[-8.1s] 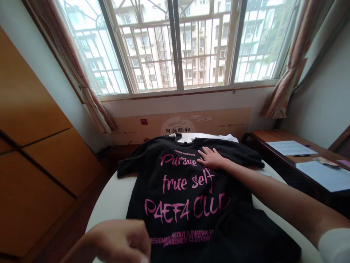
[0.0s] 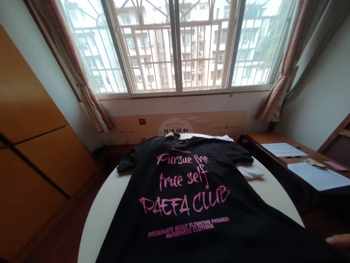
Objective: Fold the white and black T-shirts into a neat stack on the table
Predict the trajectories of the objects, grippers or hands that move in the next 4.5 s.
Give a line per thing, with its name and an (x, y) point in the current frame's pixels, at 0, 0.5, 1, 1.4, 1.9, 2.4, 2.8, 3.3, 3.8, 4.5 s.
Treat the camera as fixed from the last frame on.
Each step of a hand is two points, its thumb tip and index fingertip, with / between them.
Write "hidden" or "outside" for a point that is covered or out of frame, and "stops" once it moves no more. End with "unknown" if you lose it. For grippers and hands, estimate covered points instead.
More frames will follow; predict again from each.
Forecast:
black T-shirt with pink lettering: (184, 188) (184, 188) (184, 188) (184, 190) (183, 192) (185, 178) stops

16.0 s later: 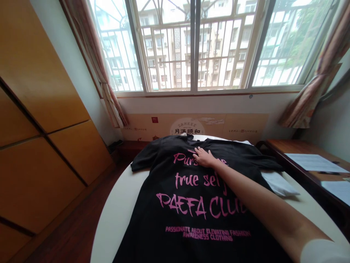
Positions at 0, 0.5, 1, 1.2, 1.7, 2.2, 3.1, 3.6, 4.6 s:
right hand: (193, 153)/(195, 148) (229, 150)/(230, 147) (231, 150)/(232, 146) (231, 150)/(232, 146) (231, 150)/(232, 145) (232, 150)/(232, 147) (273, 155)/(277, 153) (221, 140)/(220, 138) (222, 141)/(222, 143)

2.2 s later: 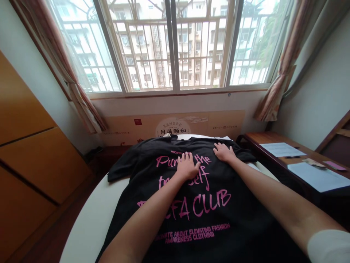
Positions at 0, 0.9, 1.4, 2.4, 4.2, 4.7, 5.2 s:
left hand: (200, 161)/(190, 153) (198, 161)/(190, 154) (193, 159)/(188, 154) (199, 163)/(197, 161) (199, 144)/(197, 148) (195, 135)/(192, 135) (190, 143)/(185, 138)
right hand: (214, 148)/(214, 144) (249, 148)/(252, 146) (202, 139)/(202, 136) (204, 140)/(205, 142) (205, 141)/(204, 140) (204, 136)/(204, 136) (199, 141)/(201, 137)

